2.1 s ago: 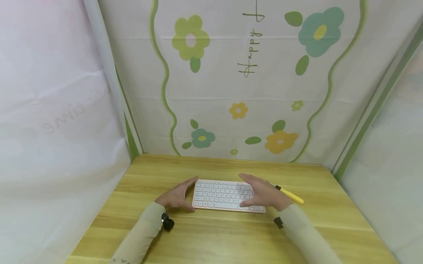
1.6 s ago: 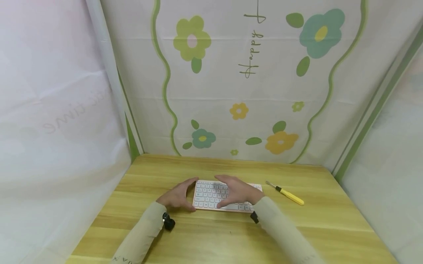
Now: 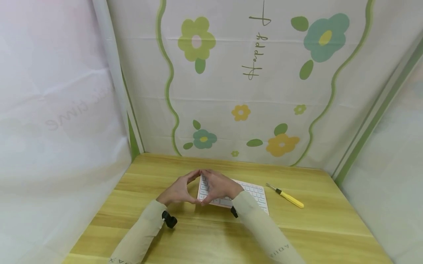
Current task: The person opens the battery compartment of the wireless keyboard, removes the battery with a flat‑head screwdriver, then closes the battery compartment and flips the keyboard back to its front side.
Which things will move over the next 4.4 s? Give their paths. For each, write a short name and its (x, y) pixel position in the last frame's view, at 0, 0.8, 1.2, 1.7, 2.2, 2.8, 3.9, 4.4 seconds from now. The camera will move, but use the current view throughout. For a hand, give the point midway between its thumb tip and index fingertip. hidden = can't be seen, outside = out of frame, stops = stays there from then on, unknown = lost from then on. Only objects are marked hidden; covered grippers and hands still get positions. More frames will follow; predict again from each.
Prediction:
pink and white wireless keyboard: (233, 195) (237, 184) (246, 174) (240, 166) (237, 158) (237, 164) (225, 189) (225, 196)
small pink battery cover: hidden hidden hidden hidden hidden hidden (250, 175) (247, 185)
left hand: (200, 187) (207, 187) (213, 190) (221, 189) (226, 188) (209, 186) (192, 191) (194, 196)
right hand: (200, 187) (216, 164) (237, 151) (249, 137) (253, 129) (266, 145) (259, 189) (257, 200)

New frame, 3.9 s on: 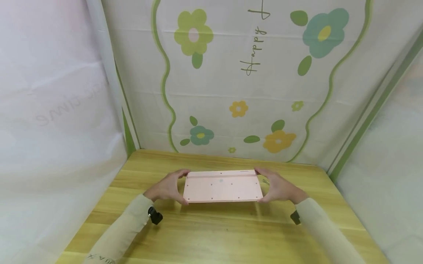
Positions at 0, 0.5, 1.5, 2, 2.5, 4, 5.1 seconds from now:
pink and white wireless keyboard: (222, 186) (222, 194) stops
small pink battery cover: (248, 172) (244, 182) stops
right hand: (257, 186) (254, 197) (254, 197) (247, 186) stops

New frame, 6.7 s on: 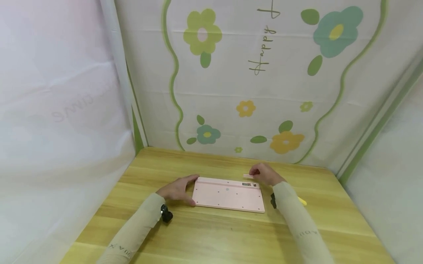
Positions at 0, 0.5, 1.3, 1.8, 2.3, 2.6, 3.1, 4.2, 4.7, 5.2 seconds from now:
yellow-handled screwdriver: (301, 200) (301, 200) (301, 200) (301, 200) (301, 200) (291, 194) (291, 193) (290, 191) (276, 185) (270, 181)
right hand: (253, 178) (251, 179) (277, 177) (292, 188) (294, 197) (292, 197) (289, 197) (287, 192) (273, 187) (269, 182)

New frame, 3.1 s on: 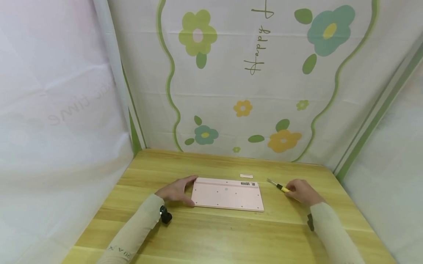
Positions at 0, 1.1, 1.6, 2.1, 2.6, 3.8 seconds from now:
yellow-handled screwdriver: (286, 190) (283, 187) (269, 182) (263, 178) (257, 174) (263, 178)
right hand: (287, 195) (285, 191) (271, 185) (266, 181) (261, 178) (269, 180)

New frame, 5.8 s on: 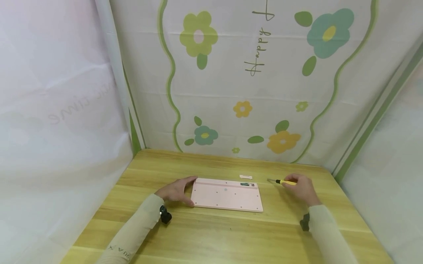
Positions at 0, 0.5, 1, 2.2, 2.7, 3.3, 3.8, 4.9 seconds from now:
yellow-handled screwdriver: (284, 183) (283, 185) (280, 186) (284, 191) stops
green battery: (245, 184) (245, 184) (245, 184) (245, 184) (245, 184) (245, 184) (245, 185) (252, 177)
right hand: (285, 184) (283, 188) (282, 190) (272, 185) (254, 186) (250, 188) (249, 188) (257, 181)

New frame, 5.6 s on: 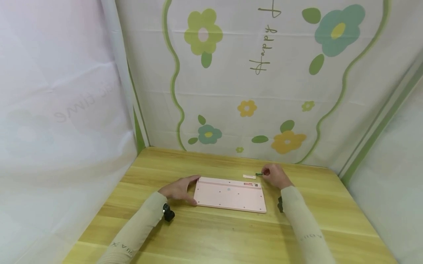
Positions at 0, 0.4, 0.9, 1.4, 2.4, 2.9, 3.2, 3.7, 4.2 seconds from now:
right hand: (263, 176) (263, 178) (263, 179) (262, 173) (249, 178) (248, 179) (248, 179) (250, 178) (251, 183)

